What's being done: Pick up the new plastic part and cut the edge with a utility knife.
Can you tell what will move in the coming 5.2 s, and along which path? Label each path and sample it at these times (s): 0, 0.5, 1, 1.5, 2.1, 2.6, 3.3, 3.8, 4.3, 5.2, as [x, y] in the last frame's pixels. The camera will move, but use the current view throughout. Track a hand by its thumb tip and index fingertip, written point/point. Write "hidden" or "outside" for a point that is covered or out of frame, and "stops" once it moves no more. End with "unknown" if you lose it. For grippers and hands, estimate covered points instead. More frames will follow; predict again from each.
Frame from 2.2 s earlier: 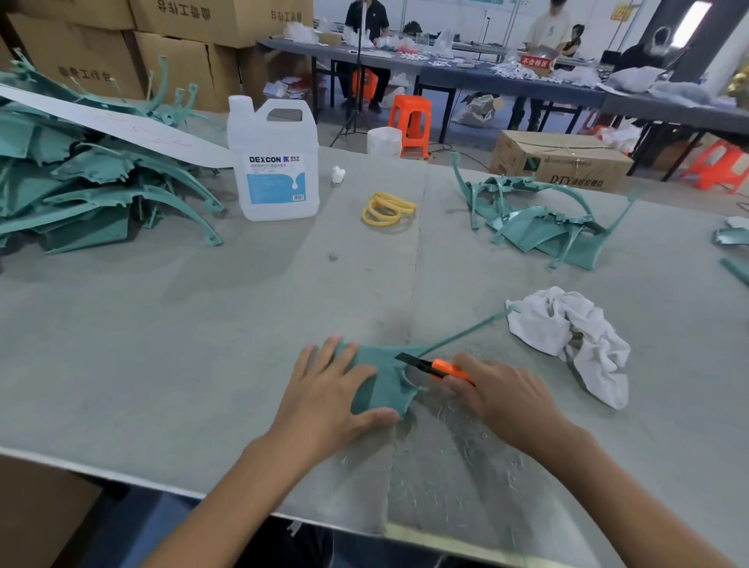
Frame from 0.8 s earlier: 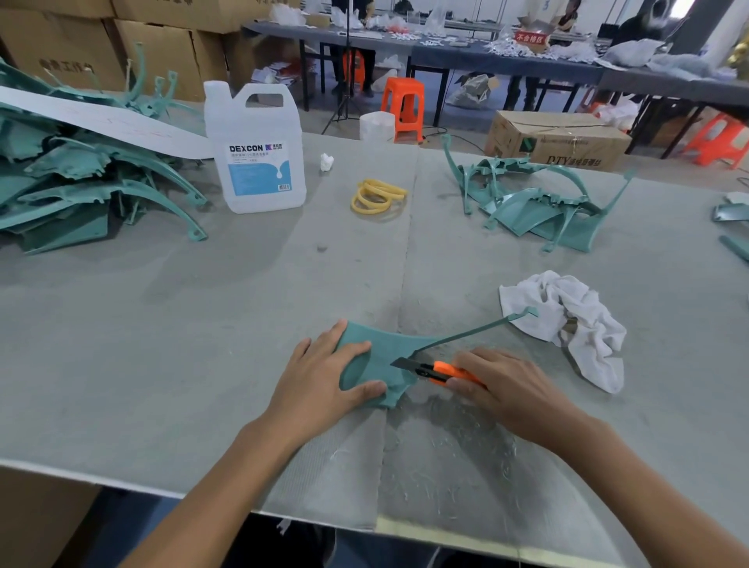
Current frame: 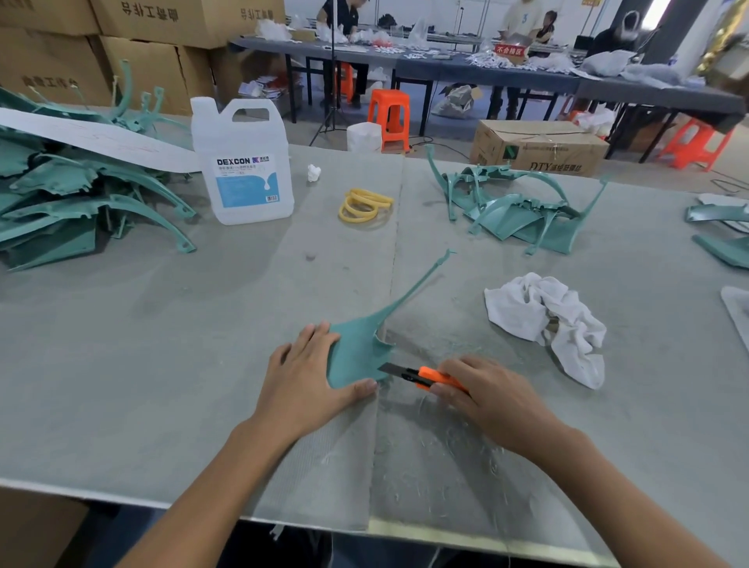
teal plastic part with long curved arm: [357, 349] [357, 349] [357, 350] [357, 350] [358, 349] [358, 348] [362, 334] [359, 330] [357, 326] [343, 323]
orange and black utility knife: [432, 376] [432, 358] [432, 362] [430, 358] [431, 380] [431, 375] [433, 362] [400, 371] [404, 339] [381, 346]
left hand: [374, 379]/[338, 331] [373, 379]/[337, 331] [372, 376]/[336, 331] [372, 376]/[335, 331] [371, 376]/[335, 331] [371, 376]/[335, 332] [334, 367]/[348, 332] [338, 352]/[347, 332] [337, 346]/[347, 325] [332, 332]/[340, 339]
right hand: [435, 381]/[442, 384] [437, 366]/[449, 372] [437, 370]/[448, 372] [432, 367]/[445, 367] [436, 388]/[441, 383] [435, 385]/[443, 378] [435, 377]/[436, 382] [407, 387]/[406, 392] [406, 352]/[417, 363] [382, 361]/[390, 371]

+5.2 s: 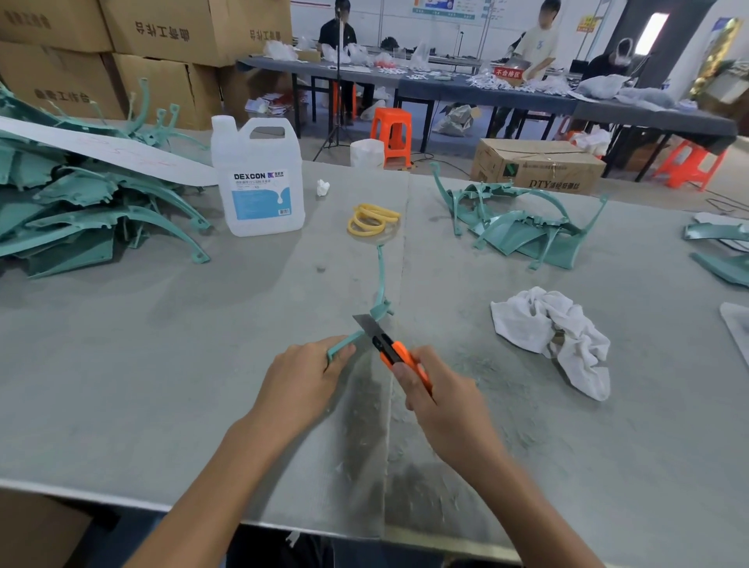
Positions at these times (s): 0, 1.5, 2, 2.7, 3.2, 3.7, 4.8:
teal plastic part with long curved arm: [357, 333] [386, 368] [391, 386] [388, 392] [384, 386] [383, 381] [384, 304]
orange and black utility knife: [397, 355] [483, 304] [401, 330] [376, 328] [381, 325] [394, 321] [475, 303]
left hand: [347, 341]/[354, 349] [359, 344]/[360, 339] [365, 360]/[366, 360] [365, 361]/[366, 365] [359, 357]/[356, 365] [357, 357]/[353, 362] [366, 317]/[396, 318]
right hand: [399, 369]/[404, 379] [485, 309]/[481, 328] [400, 329]/[410, 328] [390, 323]/[388, 320] [381, 328]/[384, 322] [401, 322]/[406, 322] [429, 290]/[438, 300]

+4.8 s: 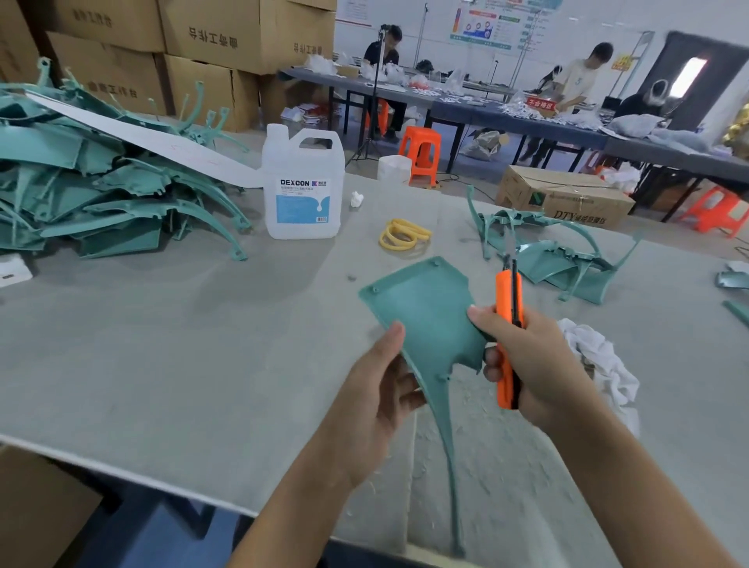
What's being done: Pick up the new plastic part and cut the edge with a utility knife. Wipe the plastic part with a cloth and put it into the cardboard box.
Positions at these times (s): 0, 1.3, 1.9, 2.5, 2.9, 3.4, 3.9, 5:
teal plastic part with long curved arm: [427, 319] [399, 372] [390, 381] [378, 389] [382, 388] [401, 379] [402, 365] [456, 411]
orange and black utility knife: [509, 328] [503, 378] [503, 373] [458, 365] [492, 394] [604, 412] [621, 431] [621, 431]
white cloth: [600, 367] [600, 367] [600, 367] [600, 367] [600, 367] [600, 367] [567, 354] [460, 325]
left hand: [413, 329]/[439, 334] [393, 385]/[410, 376] [384, 385]/[395, 384] [376, 387]/[376, 396] [380, 388]/[380, 396] [392, 368]/[400, 368] [377, 331]/[405, 339] [427, 362]/[467, 377]
right hand: [470, 310]/[478, 320] [430, 389]/[431, 354] [436, 378]/[429, 347] [409, 372]/[402, 343] [436, 403]/[430, 380] [530, 406]/[535, 396] [551, 355]/[565, 354] [489, 325]/[485, 345]

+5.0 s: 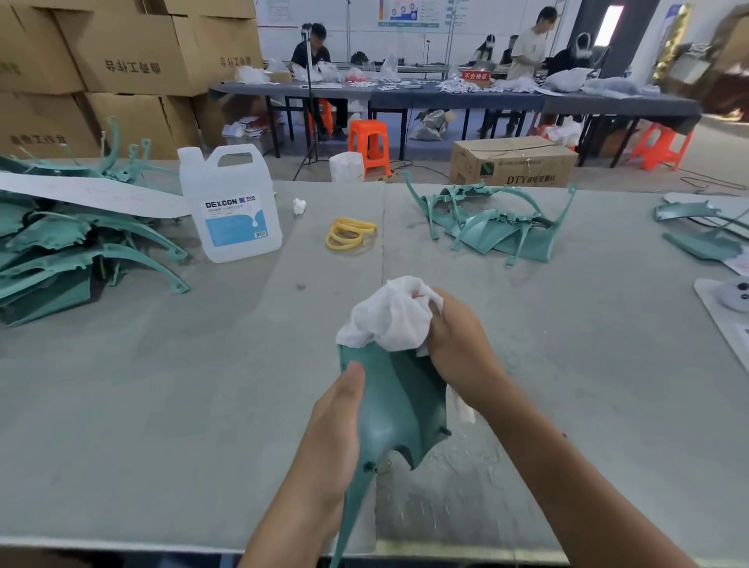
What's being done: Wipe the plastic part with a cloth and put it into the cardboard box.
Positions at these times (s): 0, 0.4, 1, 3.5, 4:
teal plastic part with long curved arm: [393, 404] [391, 383] [349, 303] [382, 309] [410, 297]
white cloth: [392, 316] [435, 280] [328, 343] [334, 381] [348, 373]
left hand: [357, 362]/[401, 368] [370, 373]/[387, 402] [299, 317]/[356, 312] [390, 429]/[414, 410] [400, 414]/[410, 390]
right hand: [418, 310]/[418, 331] [419, 261]/[423, 277] [316, 366]/[310, 311] [360, 373]/[344, 337] [377, 359]/[360, 347]

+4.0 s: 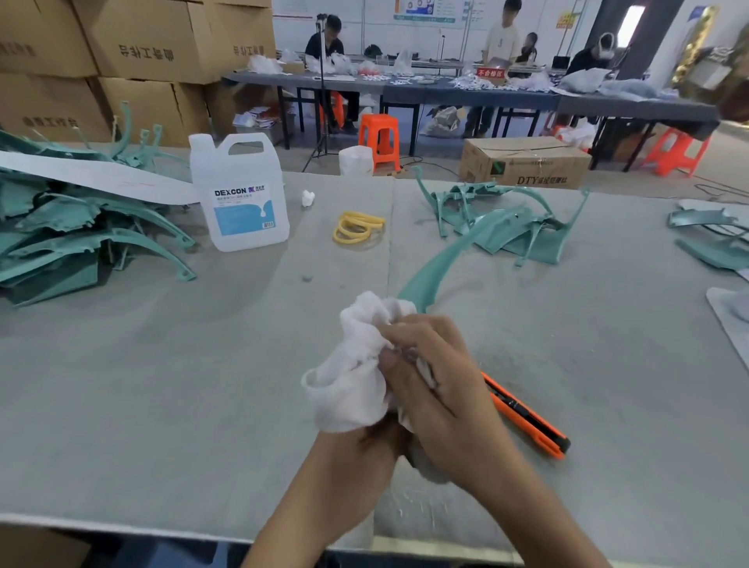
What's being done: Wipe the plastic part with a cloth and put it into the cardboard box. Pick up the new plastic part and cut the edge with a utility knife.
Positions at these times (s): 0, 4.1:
white cloth: [357, 365] [550, 346]

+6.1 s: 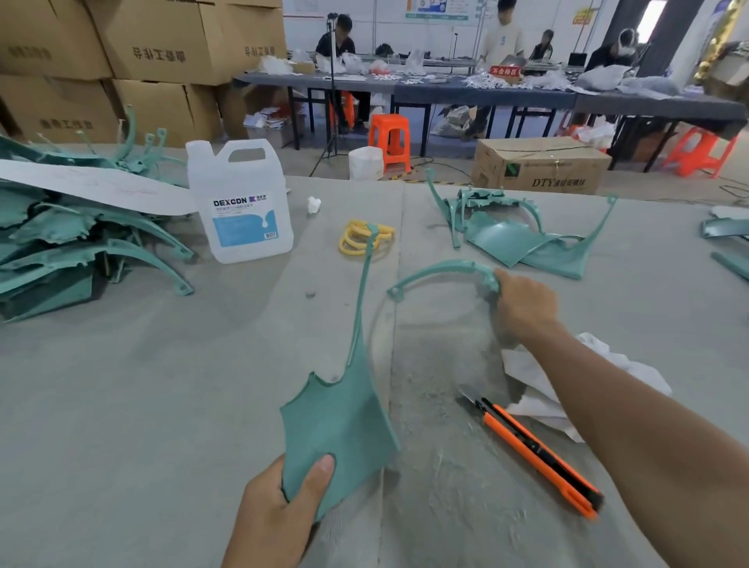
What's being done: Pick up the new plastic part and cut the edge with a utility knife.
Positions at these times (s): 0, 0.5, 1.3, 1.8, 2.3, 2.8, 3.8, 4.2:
orange and black utility knife: [536, 454] [505, 426] [478, 397] [426, 409] [416, 407] [401, 326] [364, 385] [402, 314]
teal plastic part with long curved arm: [337, 427] [352, 412] [380, 367] [367, 364] [364, 356] [356, 342] [342, 389] [350, 384]
teal plastic part with long curved arm: [486, 279] [508, 289] stops
left hand: [330, 463]/[333, 465] [345, 432]/[340, 420] [368, 403]/[363, 360] [353, 393]/[354, 357] [350, 384]/[353, 354] [344, 370]/[347, 381] [355, 382]/[368, 404] [353, 386]/[367, 387]
right hand: [501, 303]/[500, 285] [521, 426]/[519, 421] [479, 425]/[486, 400] [433, 432]/[426, 396] [423, 430]/[416, 390] [405, 326]/[404, 314] [371, 404]/[363, 353] [406, 321]/[396, 302]

